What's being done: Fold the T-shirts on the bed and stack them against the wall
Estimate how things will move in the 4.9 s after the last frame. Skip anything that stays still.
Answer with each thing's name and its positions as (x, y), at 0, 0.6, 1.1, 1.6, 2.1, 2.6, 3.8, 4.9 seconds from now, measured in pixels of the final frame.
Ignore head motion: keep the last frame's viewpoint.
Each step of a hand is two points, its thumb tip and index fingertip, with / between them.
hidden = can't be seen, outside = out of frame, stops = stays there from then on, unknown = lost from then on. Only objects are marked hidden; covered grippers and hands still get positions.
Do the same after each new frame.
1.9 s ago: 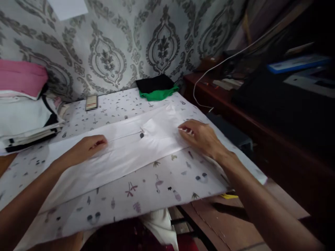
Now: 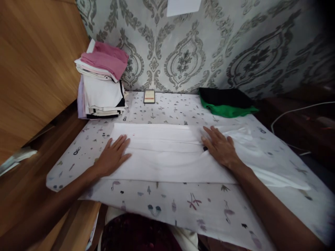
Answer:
white T-shirt: (183, 153) (192, 154) (186, 153) (181, 154) (178, 151) (181, 152) (210, 159) (197, 152)
left hand: (129, 153)/(130, 140) (147, 167)/(147, 148) (124, 145)/(125, 133) (126, 136)/(123, 125) (117, 125)/(116, 124) (123, 116)/(124, 110) (206, 125)/(201, 123) (178, 125)/(179, 124)
right hand: (203, 137)/(203, 128) (165, 150)/(163, 140) (124, 153)/(124, 141) (181, 126)/(183, 121) (97, 175)/(103, 166) (122, 166)/(120, 161) (226, 186)/(216, 171) (196, 125)/(194, 125)

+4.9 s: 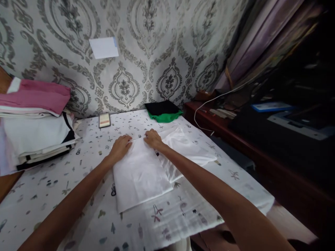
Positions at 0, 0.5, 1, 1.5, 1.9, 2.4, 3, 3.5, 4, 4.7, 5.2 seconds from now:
white T-shirt: (152, 160) (153, 163) (154, 159) (158, 160) (158, 158) (158, 162) (156, 161) (156, 160) (158, 156) (157, 160) (155, 160)
left hand: (130, 142)/(132, 140) (122, 142)/(122, 142) (158, 176)/(167, 179) (155, 174)/(156, 175) (156, 172)/(157, 172) (150, 174)/(151, 173) (142, 201)/(143, 198) (139, 200)/(144, 192) (144, 184)/(142, 164) (126, 167)/(132, 165) (109, 147)/(110, 144)
right hand: (145, 137)/(144, 137) (147, 136)/(148, 136) (170, 170)/(172, 176) (163, 173)/(171, 182) (159, 168)/(159, 169) (162, 162)/(161, 163) (168, 176)/(162, 170) (164, 170)/(159, 165) (143, 157)/(139, 154) (135, 156)/(132, 150) (112, 210)/(119, 192)

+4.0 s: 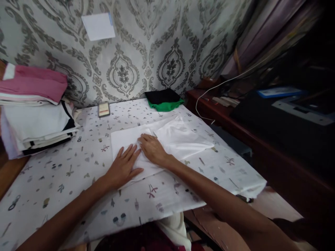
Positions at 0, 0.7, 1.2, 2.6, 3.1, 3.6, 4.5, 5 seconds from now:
white T-shirt: (156, 143) (155, 146) (153, 147) (108, 175) (141, 165) (159, 157) (156, 157) (153, 159)
left hand: (142, 169)/(140, 150) (124, 152)/(130, 151) (109, 135)/(109, 133) unknown
right hand: (142, 145)/(137, 142) (134, 144)/(130, 138) (111, 189)/(118, 175) (65, 233)/(60, 223) (159, 188)/(163, 183) (196, 165)/(193, 160) (151, 135)/(146, 133) (148, 134)/(146, 129)

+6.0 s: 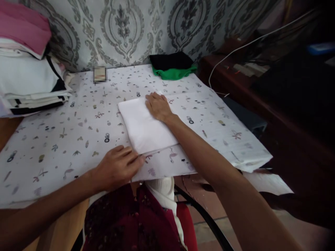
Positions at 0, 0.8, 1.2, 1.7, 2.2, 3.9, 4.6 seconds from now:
white T-shirt: (149, 125) (153, 126) (154, 126) (153, 127) (158, 123) (157, 126) (148, 123)
left hand: (136, 159)/(141, 156) (137, 169)/(138, 169) (144, 131)/(145, 123) (152, 133)/(151, 120) (146, 104)/(147, 95) (143, 137)/(138, 131) (131, 125)/(129, 119)
right hand: (146, 101)/(145, 98) (125, 111)/(121, 105) (141, 104)/(138, 96) (150, 107)/(149, 104) (142, 151)/(134, 142) unknown

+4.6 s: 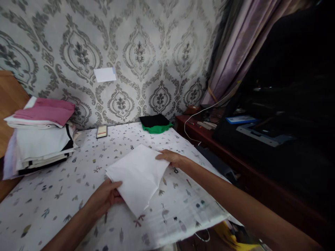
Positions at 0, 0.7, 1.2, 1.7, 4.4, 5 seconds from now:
white T-shirt: (139, 176) (158, 116) (157, 122) (161, 121) (158, 119) (158, 119)
pink T-shirt with yellow print: (47, 112) (47, 112) (47, 112) (47, 112) (127, 158) (145, 165)
left hand: (125, 180)/(123, 173) (147, 115)/(145, 108) unknown
right hand: (155, 158)/(155, 156) (173, 113)/(171, 110) (171, 120)/(170, 117) (152, 125)/(151, 122) (118, 171)/(116, 166) (143, 168)/(146, 165)

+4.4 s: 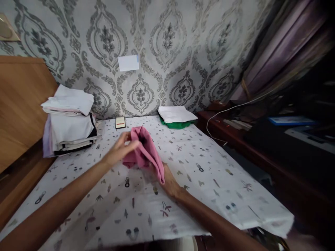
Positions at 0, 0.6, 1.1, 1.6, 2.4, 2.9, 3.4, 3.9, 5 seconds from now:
pink T-shirt with yellow print: (144, 150) (162, 162) (140, 169) (138, 168) (143, 167) (144, 156) (139, 97) (137, 153) (157, 165)
left hand: (137, 142)/(136, 136) (103, 155)/(104, 155) (104, 143)/(103, 142) (112, 169)/(116, 166) (116, 160)/(113, 160) (117, 174)/(109, 159) unknown
right hand: (148, 164)/(143, 159) (188, 166)/(183, 162) (178, 145)/(180, 145) (164, 162)/(163, 155) (171, 160)/(168, 148) (155, 122)/(158, 127) unknown

